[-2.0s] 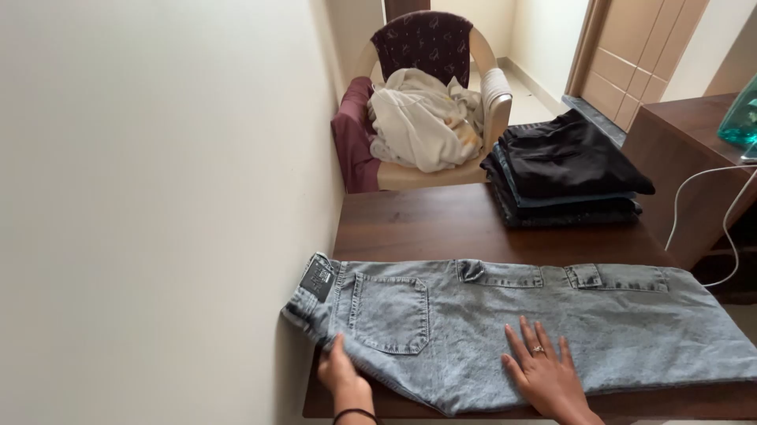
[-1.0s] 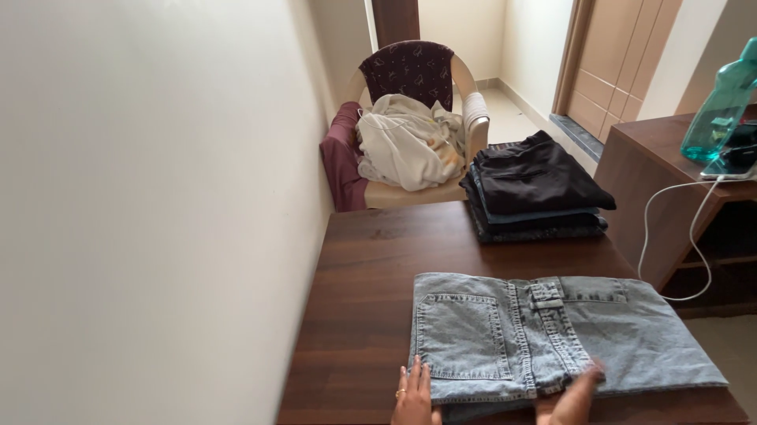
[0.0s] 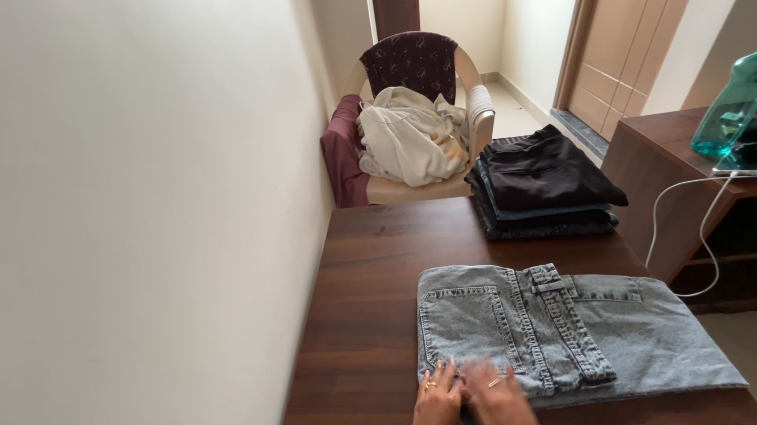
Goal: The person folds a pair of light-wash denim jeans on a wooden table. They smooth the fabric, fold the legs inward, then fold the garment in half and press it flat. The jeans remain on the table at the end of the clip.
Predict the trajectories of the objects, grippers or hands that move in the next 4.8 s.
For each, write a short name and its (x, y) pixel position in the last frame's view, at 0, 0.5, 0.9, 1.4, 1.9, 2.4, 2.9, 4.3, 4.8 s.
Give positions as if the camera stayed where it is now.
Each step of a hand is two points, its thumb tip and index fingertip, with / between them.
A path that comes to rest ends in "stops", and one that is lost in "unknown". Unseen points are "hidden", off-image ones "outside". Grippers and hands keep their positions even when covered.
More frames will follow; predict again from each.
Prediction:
light-wash denim jeans: (565, 336) (571, 339) (568, 336) (565, 335) (557, 328) (558, 331) (571, 332) (573, 321) (578, 327)
left hand: (462, 395)/(462, 375) (463, 394)/(447, 363) (449, 377)/(425, 382) (456, 394)/(439, 386) (464, 387)/(440, 378) (463, 387)/(440, 401) (452, 414)/(434, 399) (455, 387)/(441, 377) (449, 367)/(436, 367)
right hand: (472, 395)/(465, 365) (495, 394)/(505, 361) (491, 398)/(502, 360) (440, 372)/(435, 347) (477, 337)/(476, 296) (472, 357)/(483, 322) (487, 414)/(485, 400) outside (454, 410)/(464, 396)

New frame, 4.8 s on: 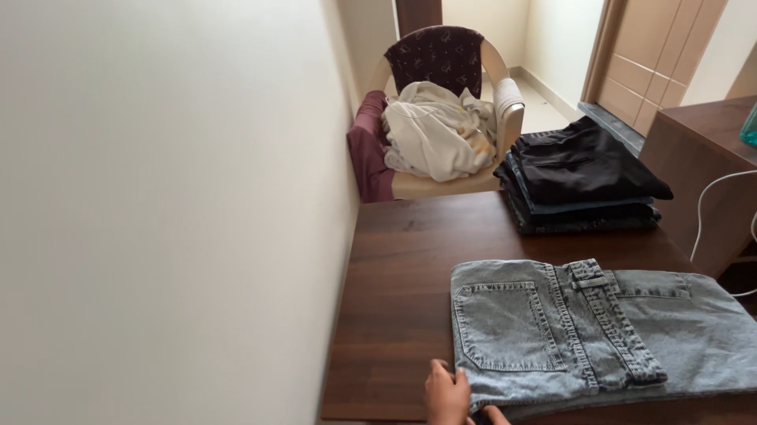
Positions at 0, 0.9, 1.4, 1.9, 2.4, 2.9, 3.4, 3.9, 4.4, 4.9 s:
light-wash denim jeans: (597, 331) (603, 313) (615, 321) (615, 318) (604, 312) (611, 313) (614, 318) (616, 318) (621, 320) (622, 326)
left hand: (462, 370)/(448, 369) (468, 356)/(459, 375) (450, 340)/(439, 348) (457, 348)/(438, 351) (446, 365)/(454, 351) (449, 366)/(454, 354) (457, 383)/(458, 367) (450, 370)/(454, 361) (448, 373)/(442, 359) (450, 369)/(438, 367)
right hand: (467, 412)/(476, 398) (468, 405)/(471, 410) (499, 417)/(495, 382) outside/(497, 371) outside/(491, 377) (511, 404)/(499, 381) outside/(498, 378) outside/(499, 381) outside/(503, 384) (469, 399)/(469, 364)

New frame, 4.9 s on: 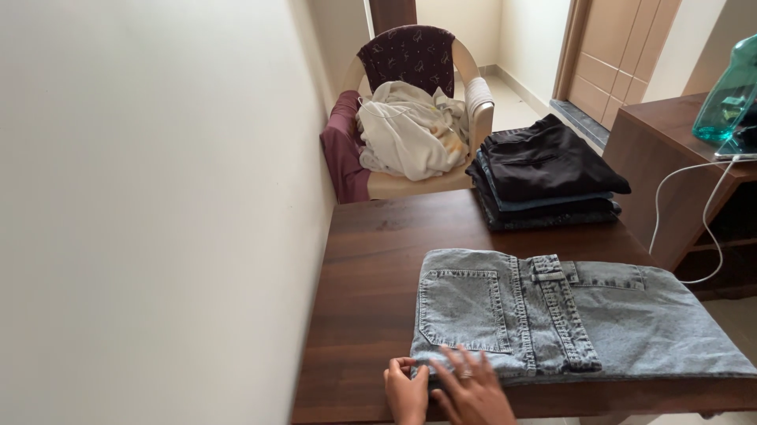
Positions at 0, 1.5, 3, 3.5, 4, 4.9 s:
light-wash denim jeans: (568, 319) (560, 304) (554, 313) (554, 313) (554, 313) (509, 311)
dark wooden table: (506, 293) (506, 293) (494, 283) (492, 287) stops
left hand: (423, 365)/(412, 364) (449, 347)/(443, 343) (394, 390)/(401, 389) unknown
right hand: (437, 392)/(438, 359) (573, 314)/(576, 287) (575, 380)/(575, 378) unknown

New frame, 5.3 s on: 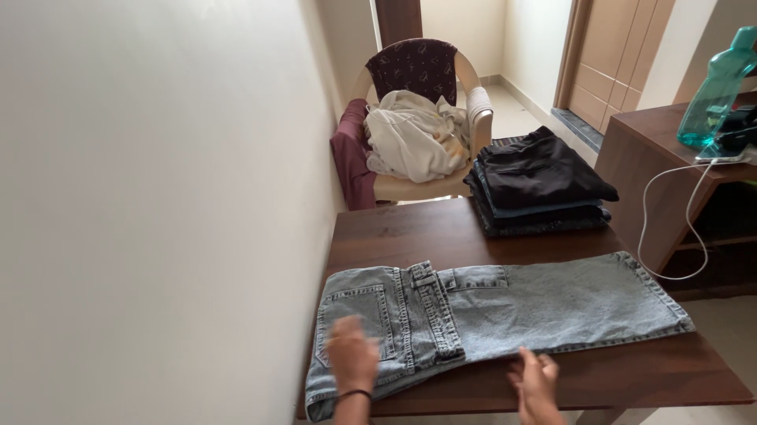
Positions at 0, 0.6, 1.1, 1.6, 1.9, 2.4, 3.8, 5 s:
left hand: (367, 343)/(354, 324) (432, 388)/(410, 336) (432, 386)/(409, 335) (431, 387)/(411, 336) (418, 366)/(410, 338) (410, 357)/(412, 344) (406, 360)/(411, 340) (406, 364)/(411, 342)
right hand: (516, 348)/(518, 350) (476, 359)/(471, 331) (553, 318)/(565, 295) (532, 312)/(533, 291) (583, 299)/(595, 281) (553, 296)/(556, 278) (665, 313)/(664, 313) (672, 326)/(666, 318)

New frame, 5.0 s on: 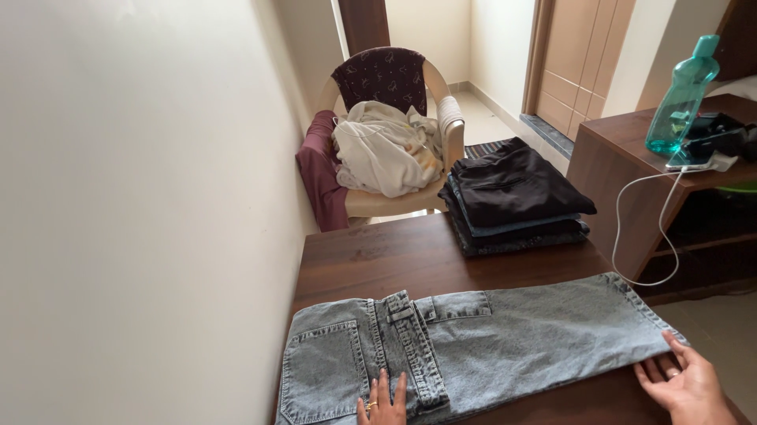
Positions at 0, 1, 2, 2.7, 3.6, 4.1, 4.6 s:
light-wash denim jeans: (471, 348) (473, 346) (470, 348) (468, 351) (430, 352) (426, 359) (424, 360)
left hand: (396, 395)/(401, 370) (403, 398)/(402, 370) outside/(400, 371) (397, 396)/(402, 372) (399, 400)/(401, 374) outside/(406, 376) outside/(408, 375)
right hand: (673, 340)/(665, 332) (673, 322)/(658, 310) (546, 367)/(543, 331) (652, 352)/(682, 344) (527, 373)/(522, 349) (494, 410)/(493, 385) (503, 385)/(498, 377)

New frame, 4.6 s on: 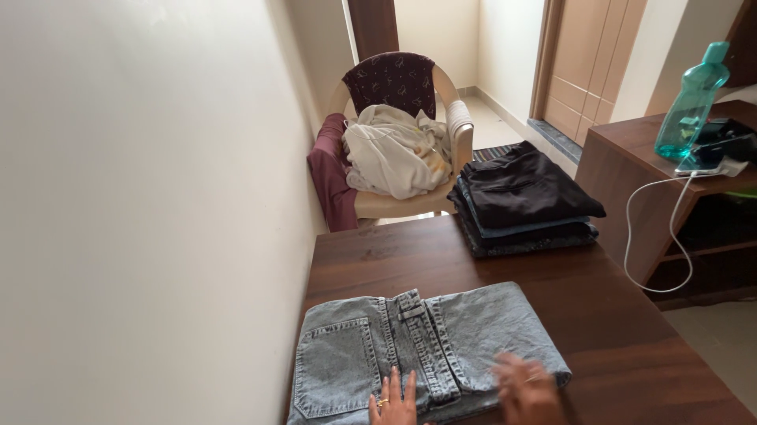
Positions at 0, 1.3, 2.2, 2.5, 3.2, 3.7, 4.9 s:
left hand: outside/(410, 369) (453, 405)/(428, 360) (395, 344)/(380, 326) (354, 342)/(337, 328) (449, 409)/(438, 354) (434, 366)/(432, 353) (455, 396)/(432, 349)
right hand: (502, 379)/(498, 372) (476, 394)/(478, 367) (510, 334)/(514, 337) (449, 364)/(453, 362) (507, 347)/(512, 316) (463, 355)/(452, 327) (525, 365)/(544, 336)

